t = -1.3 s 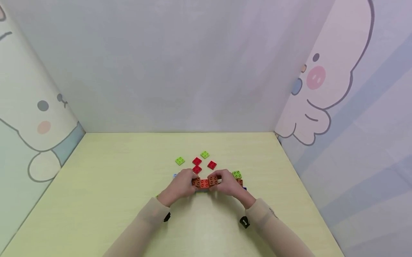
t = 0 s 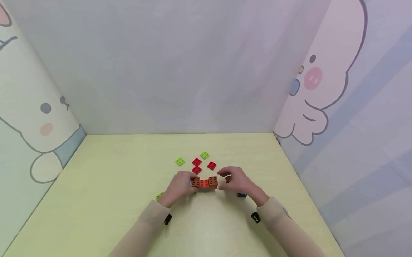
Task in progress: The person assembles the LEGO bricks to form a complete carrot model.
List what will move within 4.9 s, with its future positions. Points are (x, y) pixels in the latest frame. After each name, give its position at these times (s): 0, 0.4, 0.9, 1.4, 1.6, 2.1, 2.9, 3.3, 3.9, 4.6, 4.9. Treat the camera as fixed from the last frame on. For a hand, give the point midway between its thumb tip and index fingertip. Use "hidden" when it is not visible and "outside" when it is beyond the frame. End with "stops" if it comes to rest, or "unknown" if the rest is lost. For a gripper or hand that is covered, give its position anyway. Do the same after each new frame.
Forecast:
lime green LEGO brick: (236, 175) (236, 175) (237, 174) (238, 170) (237, 166) (218, 169) (205, 177) stops
right hand: (218, 183) (238, 171) (239, 175) (240, 172) (236, 169) (218, 171) (203, 180) (203, 183) stops

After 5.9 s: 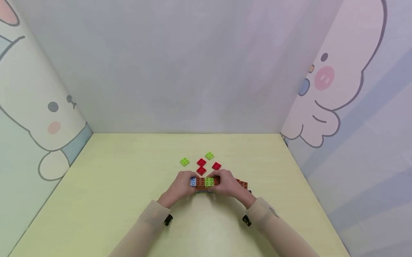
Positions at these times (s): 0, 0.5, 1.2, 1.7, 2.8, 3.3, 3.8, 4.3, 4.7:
light blue LEGO brick: hidden hidden hidden (181, 180) (183, 176) (184, 172) (191, 174) (195, 177) (195, 178)
left hand: (198, 188) (198, 188) (196, 186) (181, 173) (183, 179) (186, 174) (194, 176) (199, 181) (199, 182)

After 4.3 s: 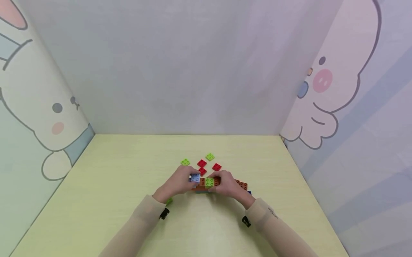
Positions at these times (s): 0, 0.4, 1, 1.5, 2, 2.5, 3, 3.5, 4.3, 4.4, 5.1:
brown LEGO brick: (238, 183) (238, 183) (238, 183) (238, 183) (238, 183) (238, 183) (238, 183) (236, 182) (224, 172) (222, 173) (217, 178)

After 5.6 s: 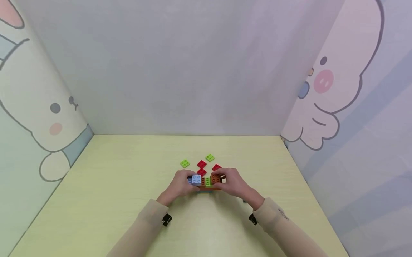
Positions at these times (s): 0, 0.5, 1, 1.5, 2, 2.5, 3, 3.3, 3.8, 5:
right hand: (212, 183) (212, 183) (212, 183) (211, 184) (211, 184) (211, 184) (211, 184) (211, 185) (211, 185) (237, 187)

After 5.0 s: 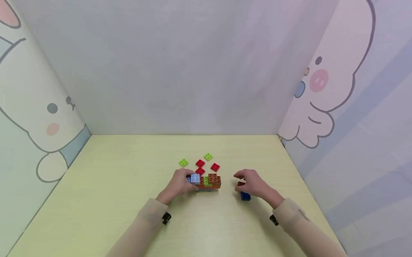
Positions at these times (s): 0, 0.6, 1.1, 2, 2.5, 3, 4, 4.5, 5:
brown LEGO brick: (241, 185) (241, 183) (228, 170) (207, 171) (205, 174) (204, 176) stops
right hand: (235, 185) (238, 189) (226, 173) (202, 175) (199, 179) (199, 181) stops

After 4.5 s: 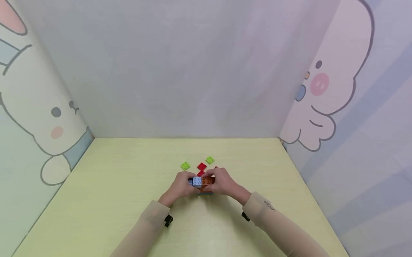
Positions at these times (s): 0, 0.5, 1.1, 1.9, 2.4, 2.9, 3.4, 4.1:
dark blue LEGO brick: (248, 200) (248, 200) (248, 200) (248, 200) (248, 200) (248, 200) (248, 199) (246, 190)
right hand: (202, 187) (202, 187) (201, 187) (202, 187) (217, 186) (240, 191) (249, 204) (244, 194)

